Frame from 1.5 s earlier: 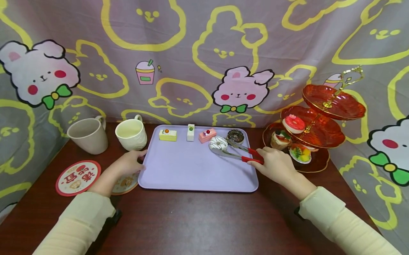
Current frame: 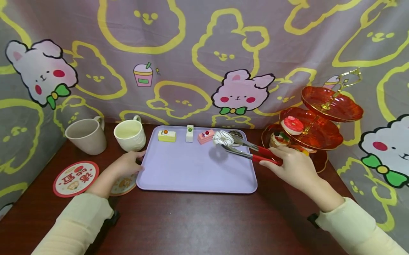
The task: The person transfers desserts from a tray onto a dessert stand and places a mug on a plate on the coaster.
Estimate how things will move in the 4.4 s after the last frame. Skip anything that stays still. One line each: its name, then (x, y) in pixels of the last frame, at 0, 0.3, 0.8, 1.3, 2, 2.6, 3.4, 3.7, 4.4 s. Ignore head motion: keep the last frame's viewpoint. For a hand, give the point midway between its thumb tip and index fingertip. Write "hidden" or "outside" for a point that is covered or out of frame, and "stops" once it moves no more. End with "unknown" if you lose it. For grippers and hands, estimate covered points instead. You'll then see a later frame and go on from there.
metal tongs with red handles: (251, 152) (261, 149) (288, 146) (309, 145) (338, 147) (351, 150) (361, 152) (358, 148) (351, 141)
white striped donut: (223, 139) (231, 135) (253, 127) (273, 124) (301, 125) (317, 128) (326, 128) (325, 127) (322, 125)
right hand: (266, 156) (279, 155) (309, 155) (331, 156) (358, 160) (374, 160) (384, 163) unknown

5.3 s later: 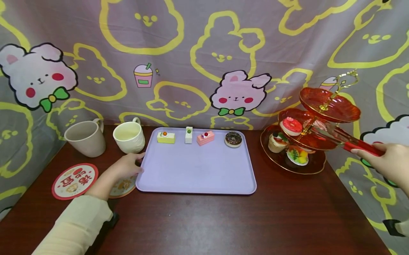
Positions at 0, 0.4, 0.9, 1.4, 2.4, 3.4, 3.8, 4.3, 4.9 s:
metal tongs with red handles: (346, 141) (348, 142) (355, 146) (336, 146) (298, 145) (257, 147) (255, 148) (253, 148) (252, 149)
right hand: (366, 150) (369, 151) (375, 154) unknown

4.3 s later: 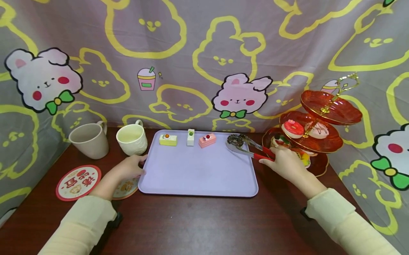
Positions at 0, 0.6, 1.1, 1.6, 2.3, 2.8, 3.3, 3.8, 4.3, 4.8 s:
metal tongs with red handles: (254, 150) (253, 151) (253, 151) (252, 152) (255, 153) (263, 152) (280, 151) (301, 150) (324, 149) (342, 150)
chocolate sprinkled donut: (235, 142) (235, 142) (234, 143) (232, 143) (231, 143) (237, 141) (251, 137) (268, 134) (289, 129) (308, 130)
right hand: (265, 156) (264, 157) (264, 157) (264, 156) (267, 157) (275, 156) (297, 158) (320, 159) (343, 157) (361, 158)

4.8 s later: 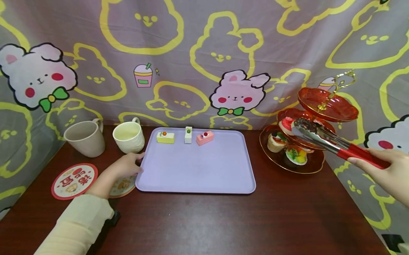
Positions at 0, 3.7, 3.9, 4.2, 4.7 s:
metal tongs with red handles: (338, 147) (339, 145) (331, 142) (316, 137) (292, 132)
chocolate sprinkled donut: (305, 127) (311, 138) stops
right hand: (357, 155) (364, 152) (354, 150) (337, 145) (308, 137)

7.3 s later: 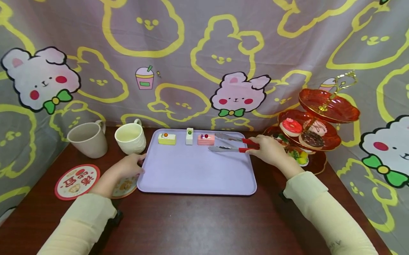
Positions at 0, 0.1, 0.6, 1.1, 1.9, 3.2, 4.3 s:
metal tongs with red handles: (238, 145) (238, 144) (233, 145) (231, 145) (231, 145) (245, 143) (293, 128)
pink cake slice: (206, 139) (206, 139) (206, 139) (204, 140) (204, 139) (214, 133) (249, 109)
right hand: (248, 145) (247, 145) (243, 147) (241, 147) (241, 147) (258, 146) (310, 134)

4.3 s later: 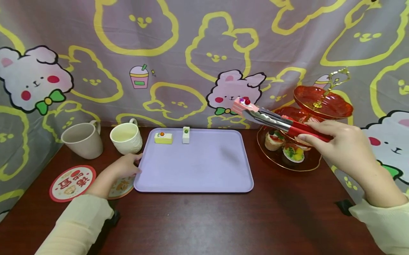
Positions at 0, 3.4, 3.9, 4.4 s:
metal tongs with red handles: (288, 126) hidden hidden (371, 109)
pink cake slice: (245, 107) hidden hidden (322, 92)

